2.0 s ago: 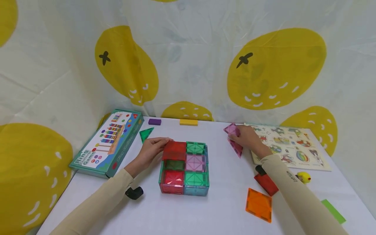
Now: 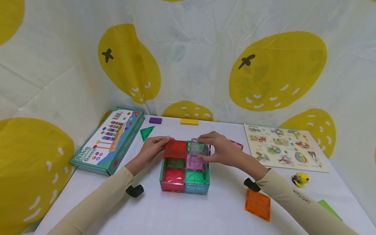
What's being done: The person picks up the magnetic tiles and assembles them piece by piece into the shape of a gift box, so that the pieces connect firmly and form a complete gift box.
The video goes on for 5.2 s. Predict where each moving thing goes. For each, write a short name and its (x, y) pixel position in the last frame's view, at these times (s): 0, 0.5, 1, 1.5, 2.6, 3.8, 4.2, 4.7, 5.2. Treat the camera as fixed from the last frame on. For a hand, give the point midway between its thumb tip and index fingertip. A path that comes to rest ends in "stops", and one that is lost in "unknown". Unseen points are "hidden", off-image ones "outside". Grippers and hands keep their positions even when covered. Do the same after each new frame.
orange square magnetic tile: (258, 205) (258, 205) (258, 205) (258, 205) (258, 205) (258, 205) (257, 203) (257, 202) (251, 192)
right hand: (202, 150) (198, 153) (199, 154) (192, 151) (191, 152) (245, 179) (250, 201) (252, 202) (245, 194)

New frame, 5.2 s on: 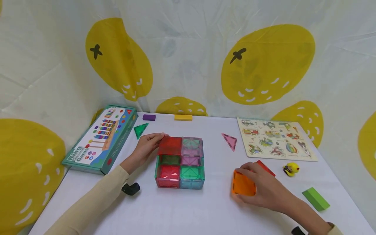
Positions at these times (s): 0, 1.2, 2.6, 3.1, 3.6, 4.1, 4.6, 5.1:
orange square magnetic tile: (244, 184) (172, 169) (169, 166) stops
red square magnetic tile: (264, 169) (264, 169) (264, 169) (264, 169) (259, 172) (259, 172) (244, 168) (214, 168)
right hand: (239, 186) (168, 171) (203, 152) (248, 162) (259, 168) (260, 172) (243, 168) (210, 169)

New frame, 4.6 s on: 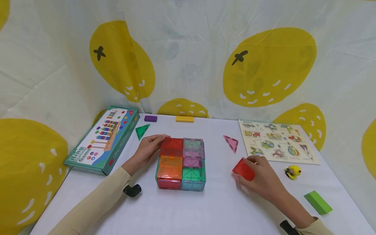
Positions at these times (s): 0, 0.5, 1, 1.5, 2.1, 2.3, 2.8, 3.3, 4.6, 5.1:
red square magnetic tile: (246, 170) (215, 169) (197, 169) (193, 169) stops
pink triangular magnetic tile: (232, 143) (232, 143) (232, 143) (232, 143) (232, 143) (232, 143) (230, 143) (230, 141) (223, 144) (208, 143)
right hand: (244, 170) (212, 171) (193, 171) (189, 171) (204, 145) (214, 143) (232, 144) (238, 141) (231, 143) (217, 143)

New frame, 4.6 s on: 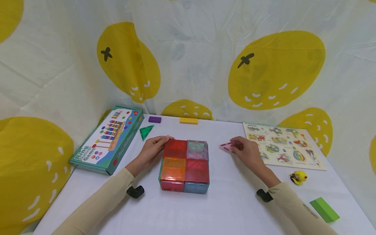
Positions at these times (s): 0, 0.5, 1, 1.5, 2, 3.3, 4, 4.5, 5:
pink triangular magnetic tile: (227, 146) (213, 145) (196, 157) (195, 158) stops
green triangular magnetic tile: (146, 132) (146, 132) (146, 132) (146, 132) (146, 132) (151, 130) (156, 132) (174, 144) (179, 151)
left hand: (173, 137) (174, 138) (174, 137) (174, 138) (170, 133) (153, 131) (160, 133) (179, 147) (186, 154)
right hand: (235, 145) (221, 146) (203, 157) (201, 158) stops

